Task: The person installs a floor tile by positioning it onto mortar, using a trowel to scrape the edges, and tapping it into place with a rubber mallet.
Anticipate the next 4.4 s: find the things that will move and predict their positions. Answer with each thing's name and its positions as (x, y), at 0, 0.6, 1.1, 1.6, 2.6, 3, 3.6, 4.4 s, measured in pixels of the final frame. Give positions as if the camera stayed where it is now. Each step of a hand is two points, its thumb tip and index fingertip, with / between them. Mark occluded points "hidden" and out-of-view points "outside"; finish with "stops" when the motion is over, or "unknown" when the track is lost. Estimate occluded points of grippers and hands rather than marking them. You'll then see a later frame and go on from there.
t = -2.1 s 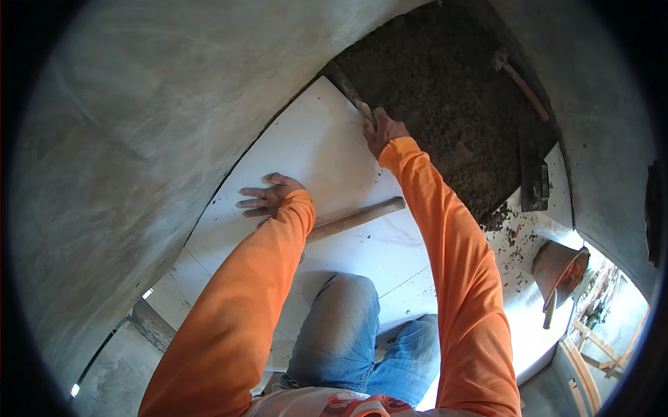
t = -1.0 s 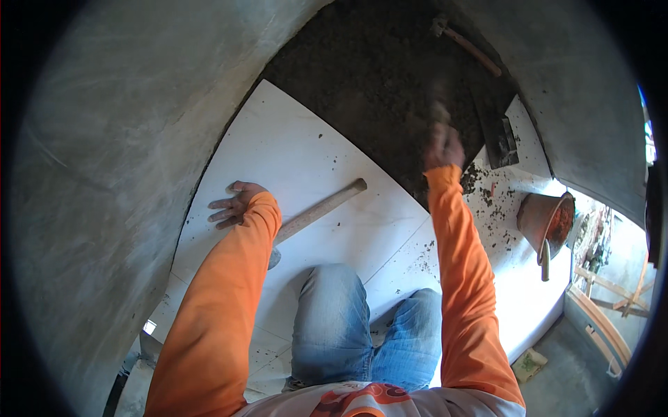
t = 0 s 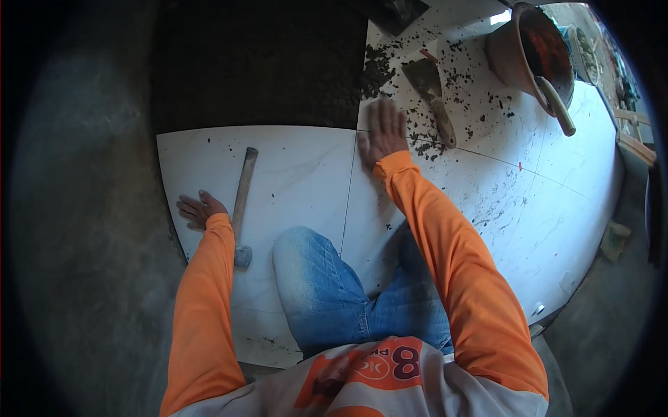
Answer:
rubber mallet with wooden handle: (241, 203) (241, 203) (241, 203) (240, 218) (247, 191) (250, 191) (250, 189) (246, 199)
left hand: (200, 191)/(180, 196) (277, 172)/(256, 154) (365, 181)/(368, 150) (282, 257)/(281, 249) (345, 279)/(335, 296) (340, 284)/(334, 303) (347, 271)/(331, 289) (244, 276)/(237, 294)
right hand: (360, 137)/(375, 107) (361, 230)/(352, 211) (400, 170)/(402, 168) (272, 166)/(249, 155) (295, 148)/(289, 138) (296, 150)/(290, 137) (295, 149)/(286, 133) (290, 159)/(284, 146)

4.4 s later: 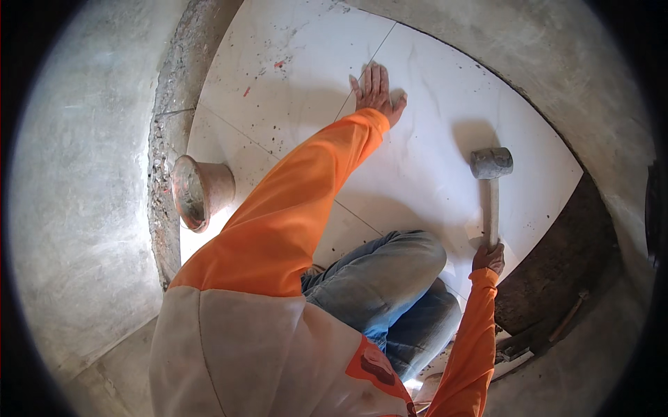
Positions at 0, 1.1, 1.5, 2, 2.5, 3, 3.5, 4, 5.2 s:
rubber mallet with wooden handle: (493, 198) (485, 222) (507, 241) (493, 278) (473, 239) (458, 228) (433, 170) (453, 211) (445, 193)
left hand: (403, 97)/(382, 68) (410, 70)/(387, 43) (410, 66)/(388, 42) (408, 63)/(387, 40) (403, 67)/(383, 44) (398, 64)/(377, 41) (393, 58)/(374, 37) (400, 74)/(378, 54) (371, 99)/(382, 76)
right hand: (486, 244)/(495, 242) (475, 256)/(476, 261) (478, 263)/(479, 262) (468, 269)/(471, 266) (467, 274)/(470, 274) (448, 268)/(454, 265) (436, 210)/(439, 206) (457, 233)/(462, 228) (438, 232)/(445, 229)

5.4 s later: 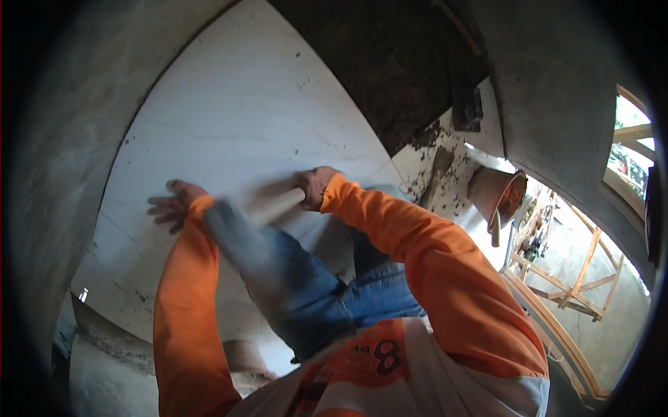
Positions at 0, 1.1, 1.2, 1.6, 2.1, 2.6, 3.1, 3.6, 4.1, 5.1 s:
rubber mallet with wooden handle: (263, 216) (271, 201) (250, 213) (280, 189) (257, 193) (238, 198) (273, 180) (286, 178) (258, 171) (284, 213)
right hand: (297, 201)/(298, 192) (312, 191)/(309, 183) (303, 196)/(299, 190) (325, 184)/(327, 178) (299, 196)/(296, 187) (285, 193)/(281, 182) (282, 202)/(287, 193) (299, 214)/(302, 209) (281, 205)/(286, 200) (296, 212)/(301, 207)

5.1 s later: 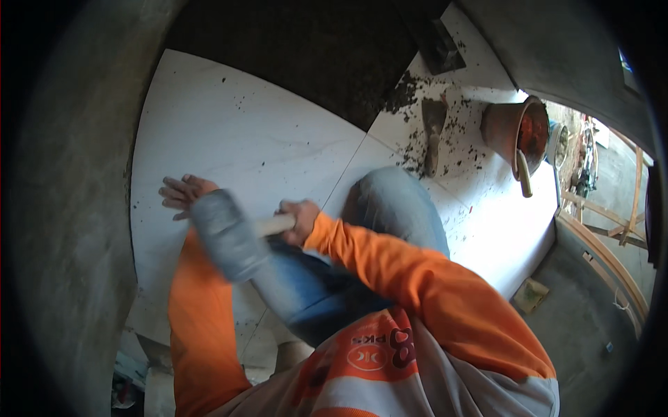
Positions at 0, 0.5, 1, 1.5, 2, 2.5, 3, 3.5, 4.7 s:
rubber mallet with wooden handle: (258, 227) (251, 180) (240, 197) (250, 188) (250, 188) (250, 188) (258, 178) (245, 186) (266, 163)
right hand: (288, 218)/(293, 212) (285, 205)/(290, 199) (286, 210)/(300, 195) (305, 173)/(339, 155) (308, 171)/(337, 149) (429, 146)/(453, 137) (297, 218)/(292, 196) (282, 214)/(279, 205) (297, 206)/(314, 202)

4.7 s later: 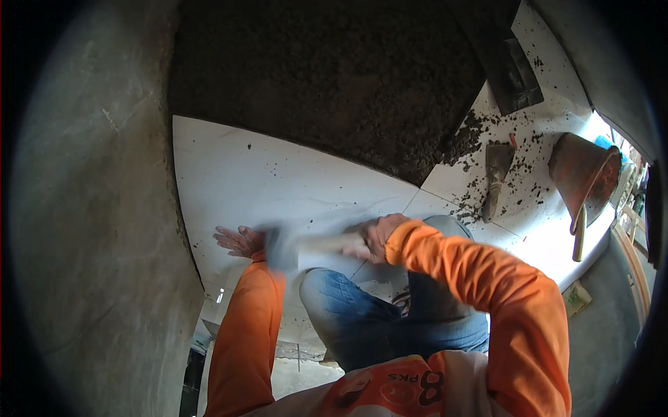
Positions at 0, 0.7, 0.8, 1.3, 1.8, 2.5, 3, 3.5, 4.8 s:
rubber mallet with wooden handle: (313, 245) (334, 228) (307, 293) (314, 302) (311, 299) (318, 271) (334, 265) (347, 219) (344, 221)
left hand: (244, 224)/(220, 227) (219, 205)/(206, 214) (218, 204)/(205, 213) (218, 204)/(205, 212) (218, 206)/(205, 215) (249, 225)/(234, 234) (262, 229)/(250, 239) (366, 212)/(341, 201) (396, 216)/(396, 195)
right hand: (346, 271)/(365, 254) (366, 274)/(387, 254) (361, 283)/(377, 260) (362, 287)/(370, 260) (357, 285)/(369, 255) (366, 271)/(379, 244) (376, 254)/(394, 232) (365, 231)/(392, 223) (363, 229)/(369, 196)

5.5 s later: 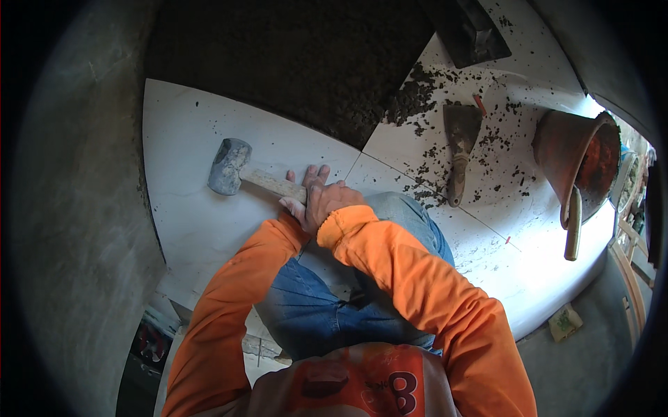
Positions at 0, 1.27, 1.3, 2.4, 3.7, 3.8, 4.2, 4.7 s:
rubber mallet with wooden handle: (264, 181) (240, 201) (238, 180) (264, 70) (230, 86) (228, 66) (289, 82) (236, 89)
left hand: (339, 209)/(339, 184) (206, 169)/(183, 180) (201, 167)/(178, 180) (183, 229)/(175, 244) (198, 242)/(186, 250) (225, 254)/(209, 261) (315, 283)/(298, 289) (315, 275)/(295, 279)
right hand: (290, 204)/(319, 186) (265, 195)/(293, 171) (263, 179)/(294, 159) (292, 122)/(320, 106) (265, 125)/(281, 106) (268, 119)/(288, 106) (323, 120)/(316, 104) (265, 122)/(299, 130)

